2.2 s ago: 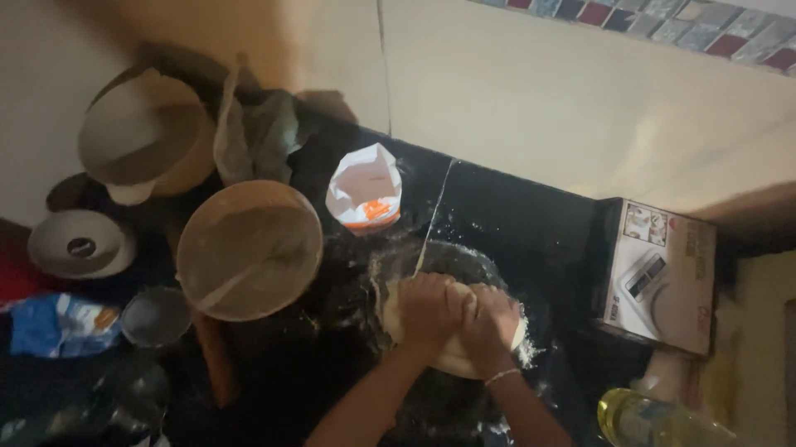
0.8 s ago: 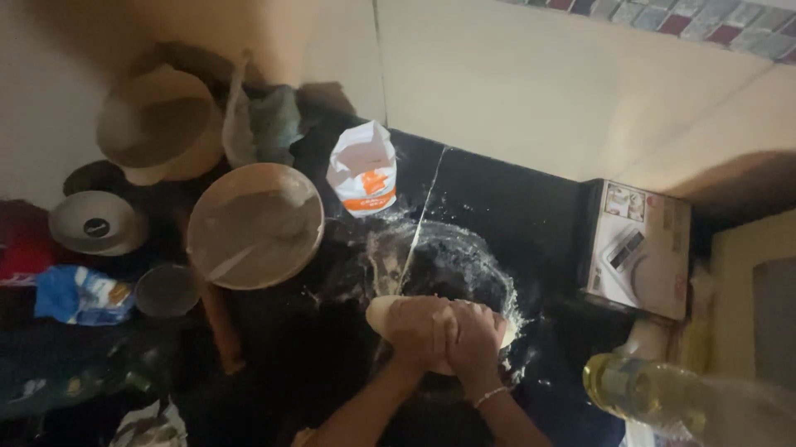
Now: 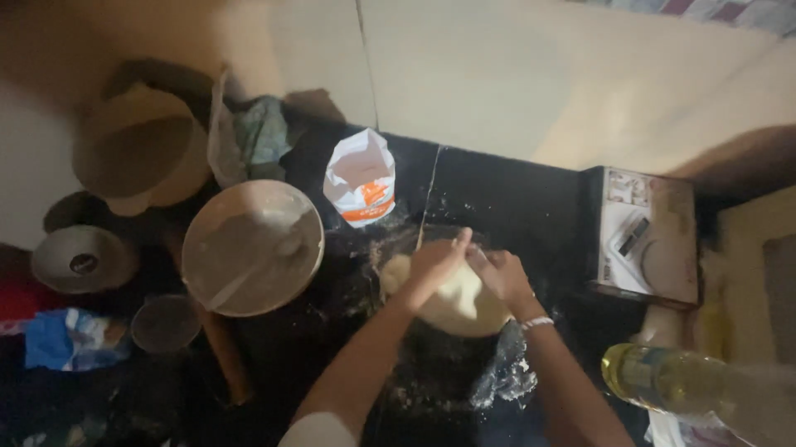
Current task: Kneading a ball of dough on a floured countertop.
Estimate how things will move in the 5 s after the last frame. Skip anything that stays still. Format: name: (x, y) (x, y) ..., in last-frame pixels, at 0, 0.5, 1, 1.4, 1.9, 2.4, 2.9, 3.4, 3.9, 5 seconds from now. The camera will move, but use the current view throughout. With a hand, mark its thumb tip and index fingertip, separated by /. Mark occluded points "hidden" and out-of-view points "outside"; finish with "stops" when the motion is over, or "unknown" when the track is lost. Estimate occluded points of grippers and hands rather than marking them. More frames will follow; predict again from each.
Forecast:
pale ball of dough: (453, 294) (446, 370) (457, 322) (460, 305) (442, 358) (446, 354) (457, 316) (453, 304) (446, 309) (471, 314)
left hand: (465, 232)/(459, 266) (455, 386)/(453, 353) (469, 305)/(461, 295) (466, 265)/(455, 272) (456, 310)/(439, 327) (450, 359)/(447, 335) (465, 276)/(450, 286) (468, 252)/(451, 266) (422, 248)/(404, 250) (506, 233)/(493, 227)
right hand: (473, 253)/(474, 261) (449, 380)/(457, 342) (463, 312)/(467, 299) (469, 266)/(473, 275) (461, 317)/(465, 327) (448, 362)/(454, 331) (471, 286)/(469, 285) (465, 265)/(471, 286) (464, 365)/(489, 345) (467, 368)/(481, 371)

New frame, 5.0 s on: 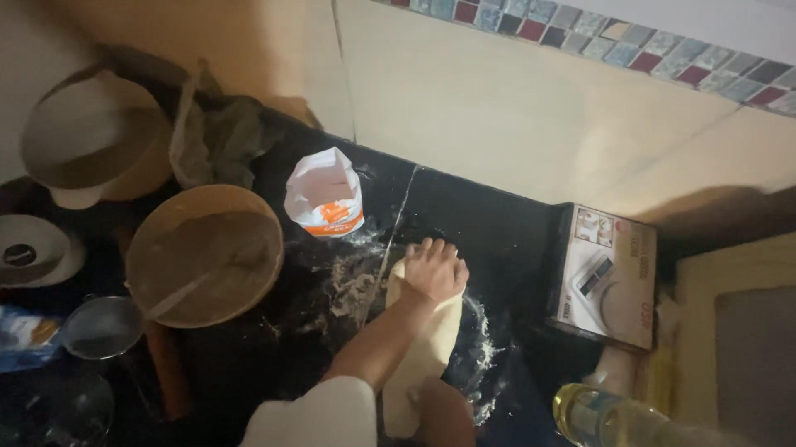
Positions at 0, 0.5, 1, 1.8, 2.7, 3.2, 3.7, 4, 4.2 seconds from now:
pale ball of dough: (423, 340) (396, 371) (376, 396) (403, 316) (405, 382) (420, 324) (422, 289) (410, 321) (406, 341)
left hand: (461, 263)/(450, 256) (440, 346)/(432, 331) (390, 349)/(383, 348) (411, 253)/(404, 263) (422, 376)/(422, 360) (424, 295)/(416, 286) (434, 239)/(429, 247) (428, 263)/(425, 257) (433, 290)/(411, 307)
right hand: (415, 395)/(429, 397) (456, 375)/(460, 380) (395, 371)/(391, 354) (431, 260)/(432, 266) (404, 401)/(413, 368) (437, 308)/(439, 291) (451, 250)/(455, 269) (444, 323)/(449, 319) (449, 350)/(449, 360)

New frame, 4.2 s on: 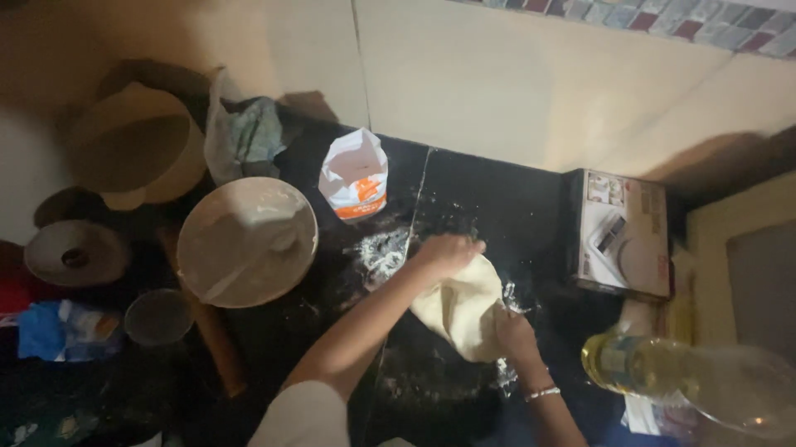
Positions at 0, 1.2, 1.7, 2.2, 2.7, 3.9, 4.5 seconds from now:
left hand: (482, 248)/(461, 267) (460, 267)/(447, 276) (459, 287)/(479, 274) (463, 354)/(461, 343) (484, 278)/(477, 289) (462, 341)/(461, 325) (466, 309)/(466, 295)
right hand: (499, 306)/(497, 318) (496, 320)/(484, 321) (480, 321)/(466, 323) (491, 324)/(494, 309) (498, 255)/(501, 260) (465, 348)/(465, 339) (489, 327)/(505, 291)

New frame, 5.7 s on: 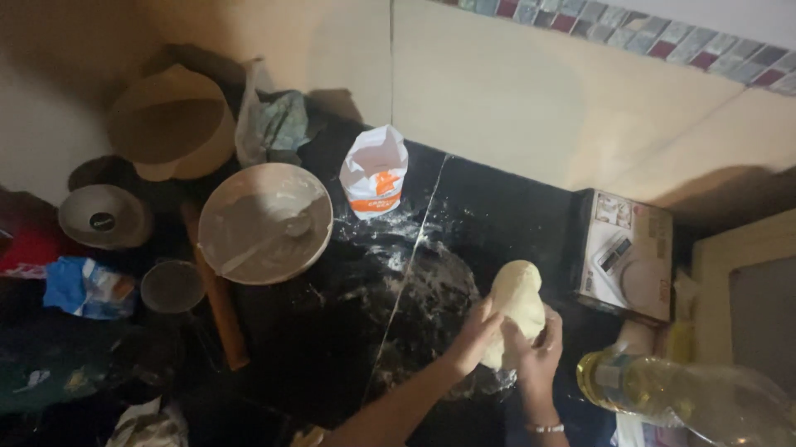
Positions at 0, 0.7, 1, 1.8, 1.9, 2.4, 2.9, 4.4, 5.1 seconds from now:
pale ball of dough: (514, 310) (439, 299) (421, 286) (423, 287) (433, 292) (424, 328) (388, 358) (441, 321) (442, 306)
left hand: (500, 317)/(509, 291) (456, 334)/(445, 274) (433, 316)/(429, 265) (430, 319)/(431, 268) (441, 314)/(429, 260) (451, 346)/(445, 317) (387, 394)/(359, 360) (445, 357)/(407, 322) (462, 363)/(458, 324)
right hand: (510, 326)/(531, 306) (415, 212)/(396, 179) (379, 174)/(376, 158) (375, 163)/(381, 164) (363, 152)/(372, 157) (481, 246)/(480, 244) (459, 305)/(446, 304) (443, 312)/(449, 309) (425, 298)/(461, 290)

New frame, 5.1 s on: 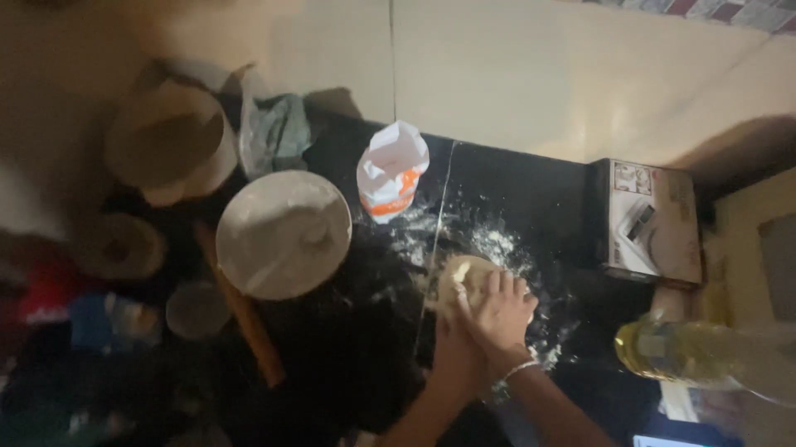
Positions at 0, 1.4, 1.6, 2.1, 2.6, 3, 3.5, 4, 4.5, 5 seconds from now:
pale ball of dough: (475, 293) (472, 284) (475, 267) (479, 246) (476, 291) (474, 274) (476, 246) (495, 284) (488, 277) (481, 250)
left hand: (501, 349)/(493, 310) (463, 369)/(473, 320) (462, 366)/(476, 313) (470, 356)/(484, 298) (460, 372)/(477, 325) (459, 368)/(477, 318) (472, 357)/(484, 304) (465, 371)/(487, 339) (467, 376)/(484, 329) (467, 362)/(483, 308)
right hand: (457, 286)/(492, 275) (456, 279)/(466, 296) (463, 243)/(471, 253) (486, 167)/(493, 166) (442, 289)/(459, 304) (444, 252)/(458, 271) (461, 169)/(469, 170) (448, 309)/(479, 311) (449, 264)/(461, 270) (441, 190)/(446, 189)

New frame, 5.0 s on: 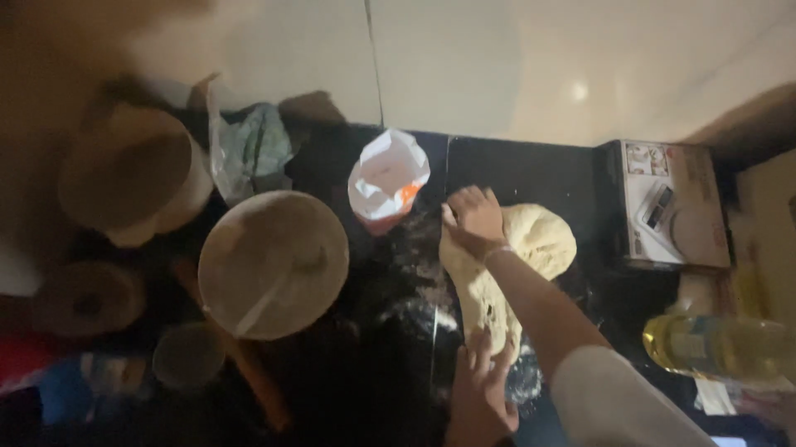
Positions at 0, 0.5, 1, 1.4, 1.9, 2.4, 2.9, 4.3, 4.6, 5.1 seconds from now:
pale ball of dough: (500, 271) (520, 326) (519, 293) (517, 278) (532, 287) (518, 316) (505, 279) (513, 276) (518, 271) (536, 323)
left hand: (505, 397)/(512, 336) (501, 429)/(507, 389) (455, 405)/(455, 370) (478, 405)/(470, 365) (543, 371)/(525, 343) (552, 380)/(526, 343) (538, 382)/(521, 332) (540, 372)/(524, 314) (539, 370)/(525, 317) (544, 391)/(524, 340)
right hand: (445, 209)/(450, 207) (497, 340)/(503, 338) (457, 299)/(473, 299) (445, 276)/(457, 276) (544, 217)/(537, 228) (506, 300)/(507, 294) (494, 183)/(498, 184) (498, 206)/(504, 220) (495, 173)/(494, 176) (512, 335)/(527, 343)

